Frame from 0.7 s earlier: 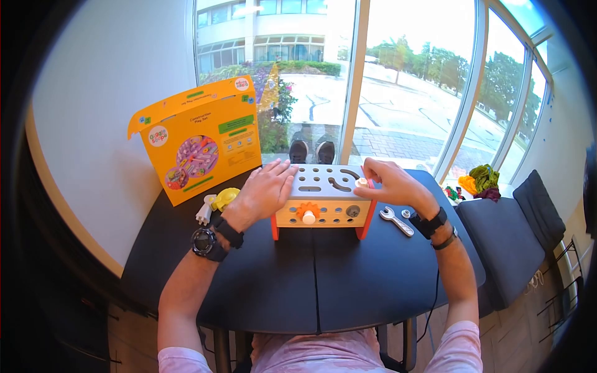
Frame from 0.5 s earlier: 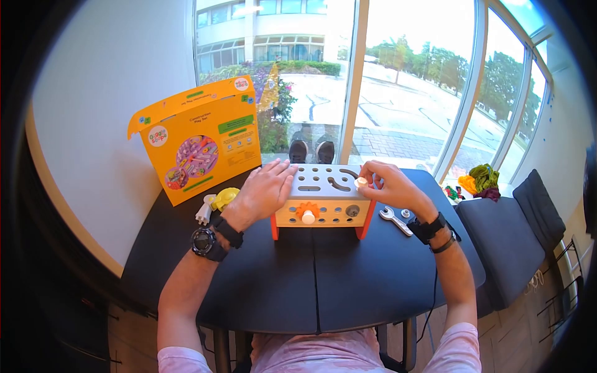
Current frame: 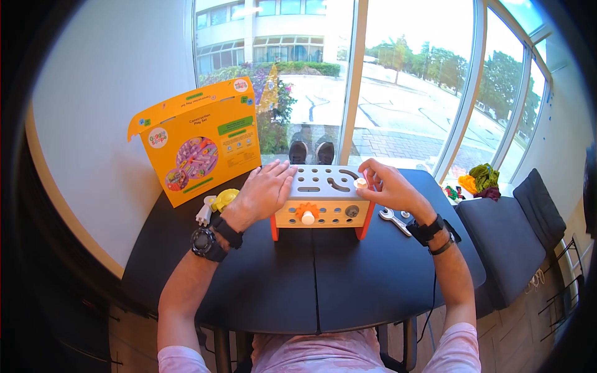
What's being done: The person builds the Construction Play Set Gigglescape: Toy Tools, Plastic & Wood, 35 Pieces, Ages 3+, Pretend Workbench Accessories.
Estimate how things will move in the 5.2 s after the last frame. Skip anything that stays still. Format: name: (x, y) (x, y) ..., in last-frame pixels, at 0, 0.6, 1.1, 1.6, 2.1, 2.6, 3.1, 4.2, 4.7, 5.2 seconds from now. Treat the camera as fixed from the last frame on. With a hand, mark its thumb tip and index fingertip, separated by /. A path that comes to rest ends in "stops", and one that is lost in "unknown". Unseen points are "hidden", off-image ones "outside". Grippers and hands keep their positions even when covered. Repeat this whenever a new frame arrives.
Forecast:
white plastic bolt: (360, 184) (355, 159) stops
yellow toy circular saw: (224, 200) (230, 197) (230, 180) (282, 142) (282, 144) (283, 149) (292, 150) (305, 155) stops
left hand: (288, 180)/(291, 167) (225, 213)/(217, 191) (214, 196)/(206, 196) (283, 161)/(287, 150) (283, 162)/(287, 152) (284, 166)/(285, 158) (290, 171)/(286, 174) (292, 183)/(281, 181) (287, 179)/(278, 180) (282, 174)/(272, 168)
right hand: (359, 191)/(362, 175) (380, 209)/(386, 182) (369, 216)/(374, 176) (366, 213)/(366, 178) (367, 212)/(367, 177) (366, 212)/(367, 177) (369, 195)/(364, 165) (365, 180)/(358, 158) (402, 192)/(401, 185) (404, 201)/(405, 196)

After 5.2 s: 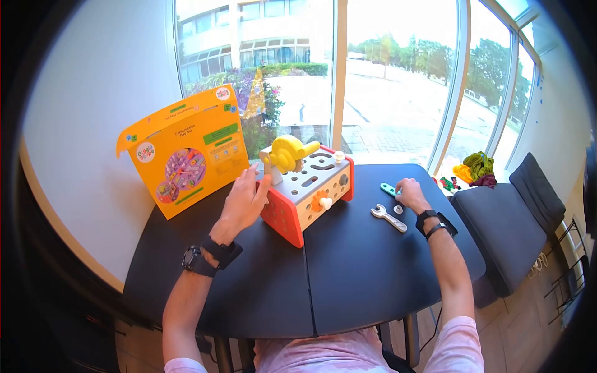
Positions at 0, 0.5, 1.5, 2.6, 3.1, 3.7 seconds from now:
teal strip with holes: (391, 191) (327, 179) (293, 190) stops
gray plastic nut: (398, 209) hidden hidden (398, 208) (330, 227) (314, 229)
left hand: (267, 177)/(257, 172) (270, 188)/(271, 180) (272, 196)/(273, 189) (258, 194)/(263, 188) (253, 195)/(256, 189) (238, 198)/(240, 193)
right hand: (396, 195)/(397, 190) (349, 185)/(344, 176) (330, 181)/(326, 175) (401, 205)/(396, 203) (334, 228)/(332, 225) (371, 209)/(377, 207)

